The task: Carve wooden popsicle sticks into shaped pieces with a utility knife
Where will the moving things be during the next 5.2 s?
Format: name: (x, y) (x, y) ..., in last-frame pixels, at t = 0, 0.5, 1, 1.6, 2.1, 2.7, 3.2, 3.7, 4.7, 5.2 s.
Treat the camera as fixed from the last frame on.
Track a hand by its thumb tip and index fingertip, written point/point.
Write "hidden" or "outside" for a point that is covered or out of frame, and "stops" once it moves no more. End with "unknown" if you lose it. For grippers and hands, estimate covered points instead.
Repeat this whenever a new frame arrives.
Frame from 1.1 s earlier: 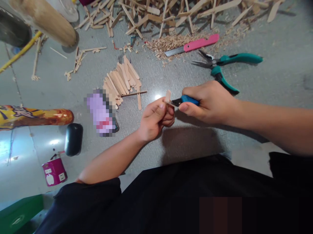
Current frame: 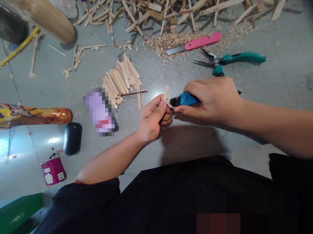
blue utility knife: (192, 99) (192, 99) (192, 99) (192, 103) (191, 99) (192, 99) (193, 98) (195, 102) (194, 109) (192, 102)
wooden popsicle stick: (165, 98) (165, 97) (165, 98) (167, 102) (165, 99) (164, 98) (164, 98) (168, 103) (170, 109) (166, 103)
left hand: (166, 99)/(165, 114) (167, 99)/(165, 113) (166, 98)/(163, 114) (169, 104)/(164, 121) (166, 99)/(165, 117) (165, 96)/(163, 115) (166, 98)/(164, 115) (171, 105)/(166, 122) (170, 116)/(173, 127) (170, 102)/(166, 121)
right hand: (171, 107)/(186, 100) (172, 107)/(186, 100) (171, 107)/(187, 99) (173, 111)/(188, 108) (171, 109)/(184, 102) (171, 107)/(189, 105) (173, 108)/(191, 103) (173, 110)/(198, 109) (173, 119)/(193, 114) (170, 109)/(186, 104)

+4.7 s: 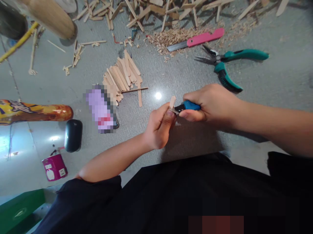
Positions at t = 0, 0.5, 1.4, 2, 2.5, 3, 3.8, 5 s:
blue utility knife: (195, 106) (193, 99) (196, 99) (196, 101) (195, 106) (193, 99) (196, 98) (197, 102)
wooden popsicle stick: (171, 106) (167, 100) (167, 98) (169, 101) (170, 106) (165, 99) (162, 96) (174, 102)
left hand: (170, 112)/(173, 124) (171, 99)/(166, 118) (168, 100)/(165, 119) (171, 106)/(168, 121) (170, 114)/(171, 125) (168, 100)/(165, 119) (166, 95)/(162, 115) (175, 111)/(170, 122)
right hand: (174, 116)/(194, 112) (171, 106)/(187, 102) (172, 105)/(192, 107) (173, 109)/(195, 110) (173, 116)/(197, 111) (171, 107)/(186, 100) (174, 106)/(192, 105) (175, 111)/(199, 110)

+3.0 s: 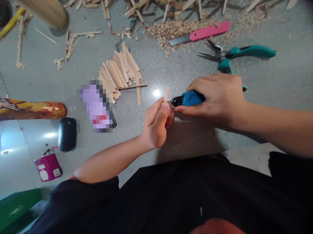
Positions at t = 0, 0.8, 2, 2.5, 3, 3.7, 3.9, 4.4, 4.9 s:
wooden popsicle stick: (166, 98) (163, 94) (176, 101) (167, 93) (169, 94) (171, 98) (173, 101) (172, 102) (170, 94)
left hand: (169, 99)/(166, 119) (168, 93)/(162, 114) (177, 111)/(171, 122) (171, 94)/(165, 106) (169, 97)/(165, 107) (174, 100)/(165, 110) (177, 104)/(165, 111) (181, 104)/(166, 110) (172, 96)/(164, 106)
right hand: (172, 106)/(187, 99) (176, 105)/(194, 105) (176, 111)/(201, 110) (174, 103)/(202, 103) (174, 103)/(204, 103) (175, 106)/(208, 104) (175, 109)/(208, 106) (173, 110)/(200, 106) (175, 104)/(196, 99)

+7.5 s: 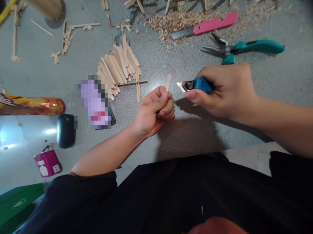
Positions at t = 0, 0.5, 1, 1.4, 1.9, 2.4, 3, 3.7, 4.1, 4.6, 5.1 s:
blue utility knife: (204, 85) (200, 90) (200, 90) (201, 92) (200, 97) (202, 89) stops
wooden popsicle stick: (168, 86) (170, 87) (169, 86) (171, 89) (173, 95) (168, 87) (169, 87) (169, 86) stops
left hand: (170, 86)/(167, 99) (172, 85)/(166, 102) (171, 85)/(168, 102) (175, 89)/(167, 103) (182, 97)/(165, 104) (174, 86)/(165, 99) stops
right hand: (183, 91)/(206, 92) (176, 96)/(205, 96) (177, 94)/(207, 94) (176, 98)/(208, 95) (180, 104)/(207, 102) (182, 94)/(206, 99) (181, 93)/(207, 97) (181, 91)/(211, 94) (181, 92)/(211, 93) (181, 90)/(212, 93) (183, 92)/(211, 94)

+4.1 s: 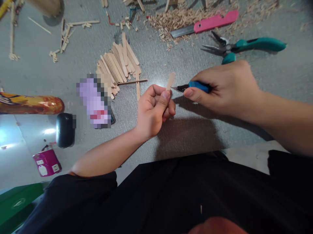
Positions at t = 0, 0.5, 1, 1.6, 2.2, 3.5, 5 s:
blue utility knife: (202, 86) (203, 86) (204, 86) (203, 92) (200, 103) (202, 92) (200, 95)
wooden popsicle stick: (169, 84) (170, 84) (170, 84) (172, 91) (177, 106) (172, 88) (173, 92)
left hand: (172, 85)/(167, 98) (173, 85)/(168, 99) (174, 85)/(168, 98) (177, 91)/(167, 104) (191, 109)/(169, 112) (177, 88)/(167, 103) (179, 92)/(168, 106)
right hand: (181, 90)/(212, 92) (181, 89)/(213, 92) (183, 91)/(211, 92) (181, 97)/(209, 98) (185, 117)/(204, 107) (180, 98)/(210, 97) (178, 103)/(193, 98)

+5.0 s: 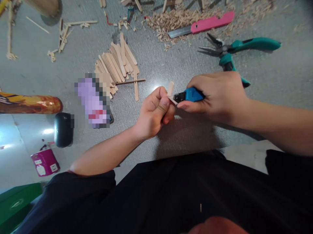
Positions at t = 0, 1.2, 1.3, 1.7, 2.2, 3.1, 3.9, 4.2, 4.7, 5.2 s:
blue utility knife: (197, 95) (212, 43) (219, 35) outside (226, 109) (215, 107) (214, 114) (215, 113) (213, 112) (232, 109)
wooden popsicle stick: (170, 92) (175, 96) (176, 96) (171, 92) (171, 95) (170, 93) (170, 93) (170, 93) (170, 94) (173, 96)
left hand: (174, 91)/(165, 106) (169, 96)/(173, 87) (174, 100)/(173, 90) (182, 124)/(180, 99) (174, 128)/(183, 103) (177, 128)/(183, 103) (177, 126)/(183, 103) (177, 125)/(182, 103) (179, 126)/(181, 102) (177, 126)/(183, 104)
right hand: (175, 103)/(190, 97) (208, 57)/(188, 37) (211, 53)/(199, 17) (220, 65)/(218, 2) (192, 109)/(186, 100) (186, 104)/(179, 101) (186, 107)/(179, 106) (185, 106)/(181, 107) (184, 107)/(179, 104) (185, 117)/(178, 108)

